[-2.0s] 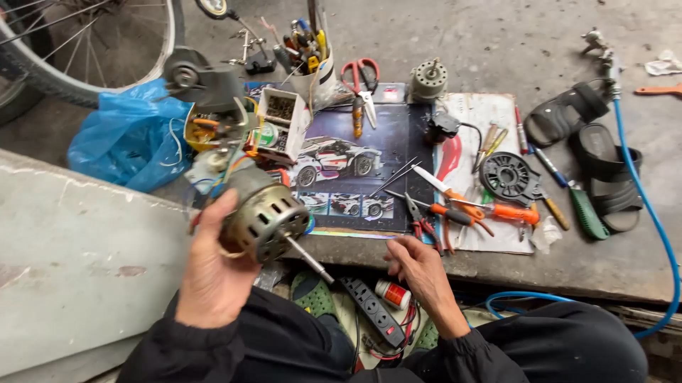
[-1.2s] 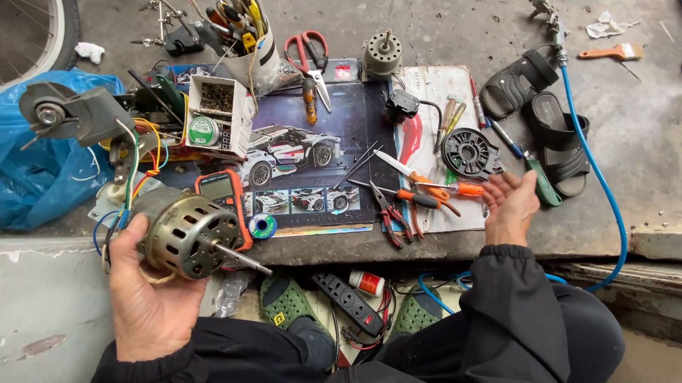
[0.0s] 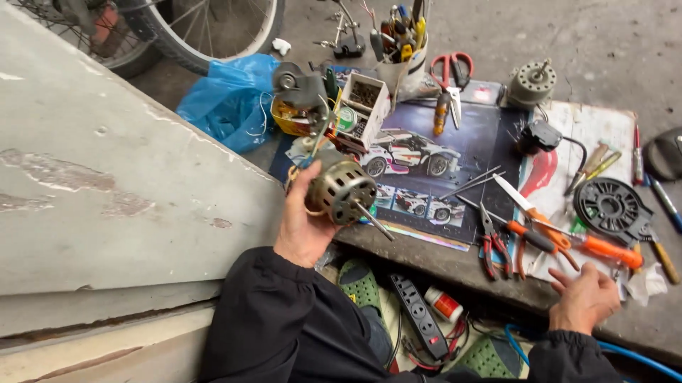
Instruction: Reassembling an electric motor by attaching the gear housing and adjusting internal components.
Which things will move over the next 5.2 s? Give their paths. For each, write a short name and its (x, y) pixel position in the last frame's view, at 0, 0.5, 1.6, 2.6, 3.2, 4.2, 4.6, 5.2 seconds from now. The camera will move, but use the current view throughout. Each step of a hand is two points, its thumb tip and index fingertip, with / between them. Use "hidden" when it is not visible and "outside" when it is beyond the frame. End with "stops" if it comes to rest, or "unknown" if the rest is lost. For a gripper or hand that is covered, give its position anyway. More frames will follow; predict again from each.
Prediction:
electric fan motor with gray bracket: (339, 188) (352, 205) (402, 248) (412, 247) (411, 250) (411, 243) (412, 247) (420, 248)
left hand: (315, 168)/(336, 157) (325, 185)/(348, 180) (400, 225)/(407, 228) (353, 202)/(411, 223) (358, 203)/(403, 229) (340, 195)/(390, 222) (378, 198)/(403, 215) (392, 207)/(407, 204)
right hand: (593, 268)/(589, 270) (603, 270)/(602, 271) (456, 205)/(467, 193) (449, 228)/(463, 231) (446, 237)/(460, 239) (442, 242)/(464, 244) (447, 250)/(461, 248) (442, 254)/(460, 258)

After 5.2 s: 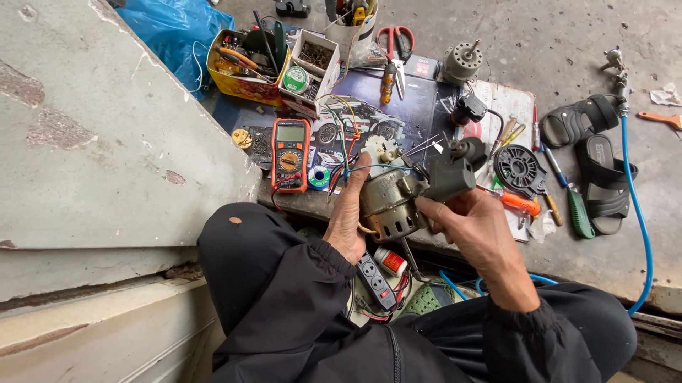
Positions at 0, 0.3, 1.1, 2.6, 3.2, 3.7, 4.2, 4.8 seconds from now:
left hand: (367, 161)/(372, 165) (367, 159)/(375, 167) (358, 157)/(364, 159) (351, 156)/(358, 158) (327, 157)/(364, 173) (355, 163)/(374, 176) (361, 169)/(378, 174) (359, 167)/(378, 174)
right hand: (414, 204)/(428, 208) (405, 199)/(426, 189) (423, 190)/(433, 179) (420, 204)/(428, 179) (424, 204)/(432, 177) (432, 196)/(433, 174) (451, 177)/(450, 157) (444, 170)/(443, 145)

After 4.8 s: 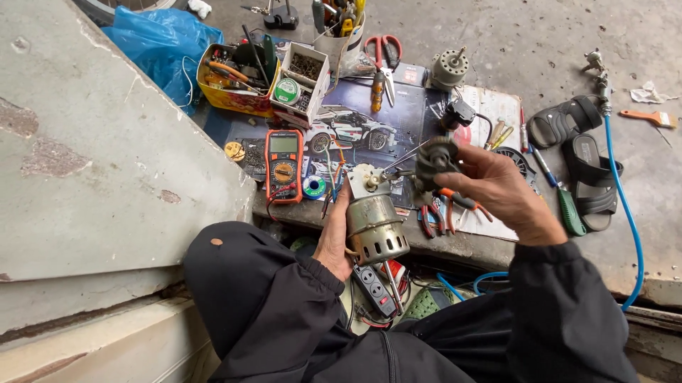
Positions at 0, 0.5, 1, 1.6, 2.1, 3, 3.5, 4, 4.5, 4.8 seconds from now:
electric fan motor with gray bracket: (375, 223) (364, 217) (366, 214) (378, 221) (382, 226) (378, 228) (376, 224) (368, 227) (369, 210) (362, 193)
left hand: (348, 180)/(368, 185) (330, 179)/(364, 183) (326, 178)/(360, 179) (342, 176)/(335, 189) (354, 186)/(330, 197) (360, 202)/(341, 188) (359, 203)/(334, 187) (358, 206)/(331, 192) (369, 186)/(347, 197) (364, 176)/(334, 184)
right hand: (431, 180)/(429, 155) (463, 240)/(428, 229) (433, 228)/(432, 184) (406, 244)/(424, 207) (408, 245)/(428, 211) (399, 256)/(417, 214) (397, 257)/(413, 211) (390, 252)/(406, 210) (380, 193)/(391, 189) (377, 182)/(381, 176)

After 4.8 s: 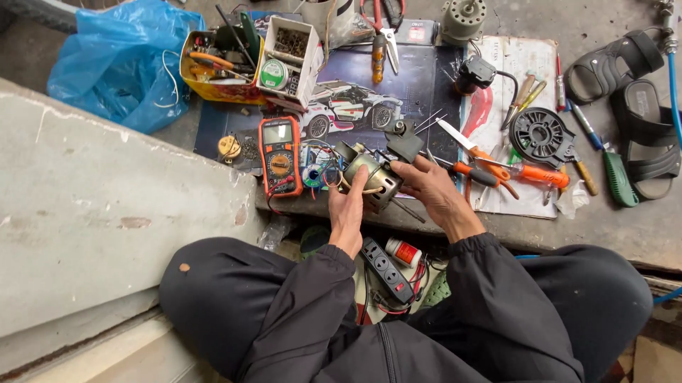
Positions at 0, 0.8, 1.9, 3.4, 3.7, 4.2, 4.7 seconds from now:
electric fan motor with gray bracket: (374, 179) (372, 170) (391, 165) (384, 171) (385, 176) (385, 174) (385, 168)
left hand: (371, 163)/(343, 170) (377, 187)/(368, 193) (388, 156)/(385, 156) (382, 158)/(379, 156) (381, 163)/(377, 160) (381, 166)/(380, 163) (381, 166)/(383, 162)
right hand: (388, 166)/(395, 155) (392, 155)/(399, 152) (426, 148)/(427, 149) (428, 157)/(427, 151) (416, 167)/(417, 163) (390, 164)/(394, 164) (386, 166)/(388, 168)

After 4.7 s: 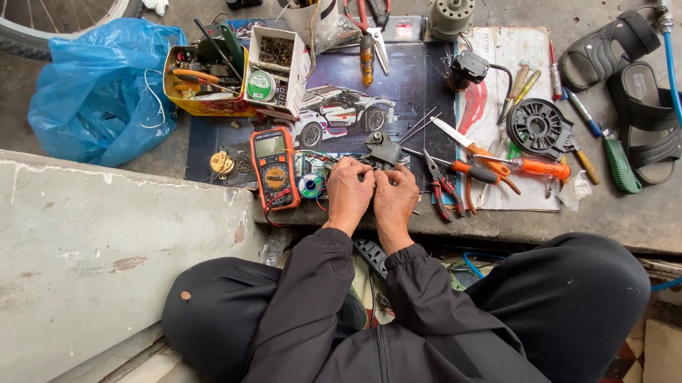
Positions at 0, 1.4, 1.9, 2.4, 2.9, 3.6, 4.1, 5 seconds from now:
right hand: (375, 173)/(377, 176) (375, 172)/(377, 173) (373, 172)/(375, 173) (379, 170)/(379, 172) (382, 175)/(381, 172) (381, 172)/(381, 168) (381, 169)/(381, 166) (491, 182)/(488, 179)

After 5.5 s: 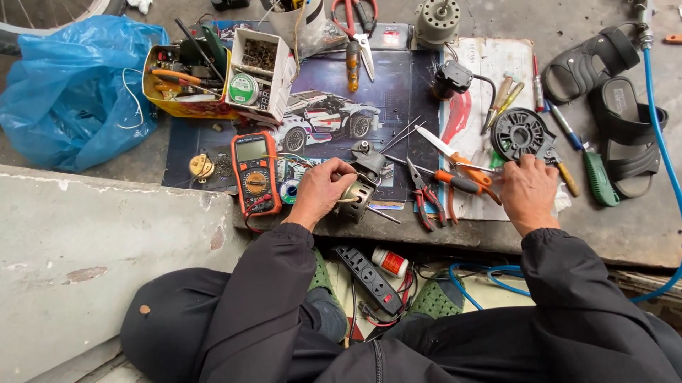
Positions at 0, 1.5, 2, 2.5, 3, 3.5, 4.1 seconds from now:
screwdriver with translucent orange handle: (499, 170) (415, 290) (410, 290) (369, 254) (371, 226) (373, 185) (366, 187)
left hand: (356, 180)/(353, 174) (343, 249)/(354, 232) (352, 252)/(362, 234) (353, 232)/(356, 207) (354, 211)/(357, 185) (346, 172)/(355, 174) (356, 177)/(357, 181)
right hand: (501, 176)/(510, 174) (422, 307)/(409, 271) (417, 306)/(396, 266) (387, 274)/(364, 242) (387, 237)/(366, 210) (392, 203)/(374, 184) (386, 202)/(368, 187)

